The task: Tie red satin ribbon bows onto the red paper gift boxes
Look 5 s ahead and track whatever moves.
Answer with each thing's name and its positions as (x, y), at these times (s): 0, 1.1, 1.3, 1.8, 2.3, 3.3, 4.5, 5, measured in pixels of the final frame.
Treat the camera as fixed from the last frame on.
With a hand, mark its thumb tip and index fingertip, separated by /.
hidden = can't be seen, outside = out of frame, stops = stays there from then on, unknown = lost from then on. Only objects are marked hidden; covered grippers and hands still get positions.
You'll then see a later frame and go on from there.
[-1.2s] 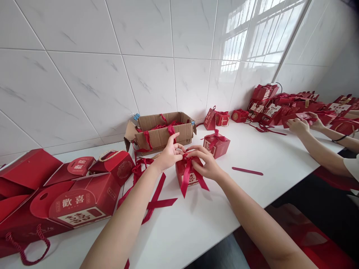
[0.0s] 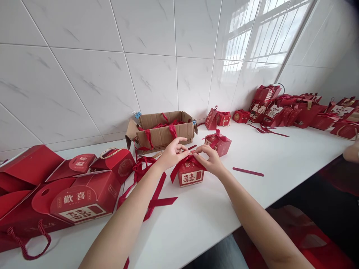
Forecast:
left hand: (191, 152)/(188, 141) (190, 151)/(186, 143) (195, 157)/(192, 155) (193, 156)/(191, 156) (192, 155)/(191, 156) (180, 168)/(169, 170) (174, 154)/(176, 151) (180, 152)/(185, 152)
right hand: (195, 154)/(196, 156) (201, 149)/(202, 153) (200, 147)/(201, 151) (196, 156)/(200, 159) (196, 163)/(205, 168) (193, 159)/(187, 157) (200, 158)/(202, 158) (200, 160)/(188, 157)

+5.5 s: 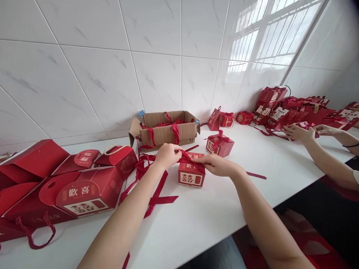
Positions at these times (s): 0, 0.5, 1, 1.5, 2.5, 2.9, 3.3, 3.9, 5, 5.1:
red gift box with white label: (192, 171) (192, 170) (194, 167) (194, 170) (195, 169) (195, 169) (195, 168) (194, 172) (192, 181) (192, 181)
red satin ribbon bow: (186, 157) (186, 156) (192, 154) (196, 154) (196, 157) (197, 157) (194, 155) (188, 161) (185, 170) (185, 170)
left hand: (180, 152)/(184, 152) (180, 151)/(183, 151) (182, 160)/(180, 161) (193, 155)/(191, 156) (193, 158)/(192, 160) (193, 158)/(192, 160) (187, 151)/(181, 147) (181, 163)/(179, 171) (176, 164)/(179, 173) (176, 163)/(176, 173)
right hand: (205, 164)/(188, 161) (203, 164)/(189, 161) (204, 153)/(200, 152) (203, 153)/(200, 148) (207, 155)/(207, 154) (209, 155)/(209, 154) (205, 152)/(203, 149) (192, 165)/(191, 151) (191, 170)/(192, 170) (191, 170)/(192, 171)

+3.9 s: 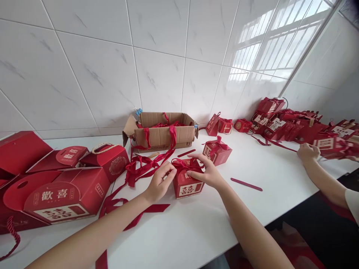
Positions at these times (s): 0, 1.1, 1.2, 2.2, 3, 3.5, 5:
red gift box with white label: (188, 180) (184, 191) (184, 191) (188, 185) (188, 187) (189, 186) (179, 181)
red satin ribbon bow: (184, 167) (177, 178) (177, 178) (186, 169) (182, 170) (185, 171) (179, 167)
left hand: (175, 169)/(173, 177) (170, 170)/(172, 180) (170, 168)/(169, 180) (176, 165)/(175, 168) (182, 184)/(182, 187) (177, 191)/(180, 193) (183, 187)/(182, 169)
right hand: (188, 171)/(187, 157) (186, 177)/(187, 177) (186, 177)/(187, 178) (193, 163)/(192, 164) (195, 166)/(183, 166) (190, 169)/(183, 169) (189, 172)/(202, 177)

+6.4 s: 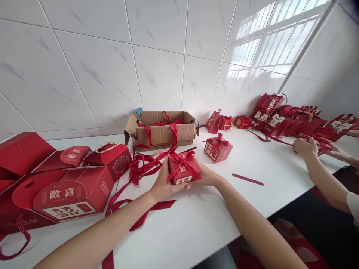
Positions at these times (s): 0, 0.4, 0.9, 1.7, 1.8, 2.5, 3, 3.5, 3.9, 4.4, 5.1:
red gift box with white label: (183, 170) (195, 164) (213, 155) (233, 144) stops
red satin ribbon bow: (182, 161) (194, 156) (213, 146) (237, 135) stops
red gift box with gold rope handles: (112, 158) (112, 158) (112, 158) (112, 158) (112, 158) (107, 158) (168, 153) (196, 153) (204, 153) (211, 161) (200, 165)
left hand: (188, 183)/(174, 154) (188, 188)/(177, 157) (185, 186)/(180, 162) (186, 190)/(186, 175) (186, 192)/(186, 176) (187, 201)/(186, 178) (186, 189)/(185, 177) (187, 187)/(186, 176) (187, 187)/(186, 177) (186, 188)/(186, 177) (162, 185)/(150, 183)
right hand: (189, 194)/(185, 152) (197, 177)/(195, 153) unknown

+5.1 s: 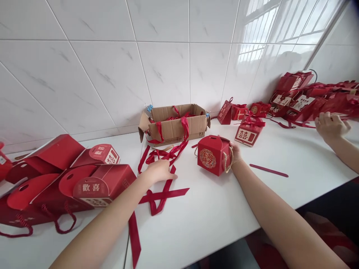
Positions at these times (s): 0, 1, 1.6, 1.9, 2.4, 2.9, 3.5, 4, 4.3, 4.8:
red gift box with gold rope handles: (214, 155) (211, 162) (199, 165) (196, 164) (194, 165) (198, 165) (194, 165) (194, 163) (193, 165) (195, 168)
long red satin ribbon: (164, 194) hidden (174, 184) (170, 185) (168, 187) (169, 186) (186, 160) (180, 184) stops
right hand: (228, 141)/(217, 138) (229, 155)/(217, 138) (212, 163)/(202, 139) (208, 164)/(200, 140) (206, 167)/(197, 141) (201, 159)/(200, 151) (201, 157)/(202, 155) (207, 154)/(203, 144) (207, 156)/(202, 146) (206, 156)/(205, 144)

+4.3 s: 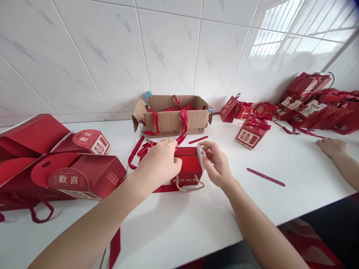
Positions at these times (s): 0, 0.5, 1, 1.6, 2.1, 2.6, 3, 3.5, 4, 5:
red gift box with gold rope handles: (187, 167) (187, 170) (180, 180) (180, 184) (180, 184) (180, 189) (178, 191) (188, 185) stops
long red satin ribbon: (167, 188) (167, 190) (161, 174) (168, 187) (172, 187) (173, 192) (176, 183) (197, 153) (202, 163) (207, 172)
left hand: (174, 159)/(176, 155) (188, 150)/(186, 152) (162, 133)/(159, 123) (191, 153)/(183, 148) (193, 157)/(184, 151) (195, 163)/(190, 154) (194, 168)/(186, 146) (171, 197)/(151, 181) (160, 189)/(153, 196) (163, 140)/(155, 155)
right hand: (203, 158)/(199, 146) (202, 158)/(203, 145) (196, 158)/(196, 149) (195, 161)/(196, 151) (194, 151)/(198, 168) (192, 159)/(188, 164) (199, 146)/(198, 153) (277, 70)/(271, 88) (339, 63)/(334, 71) (331, 64)/(332, 81)

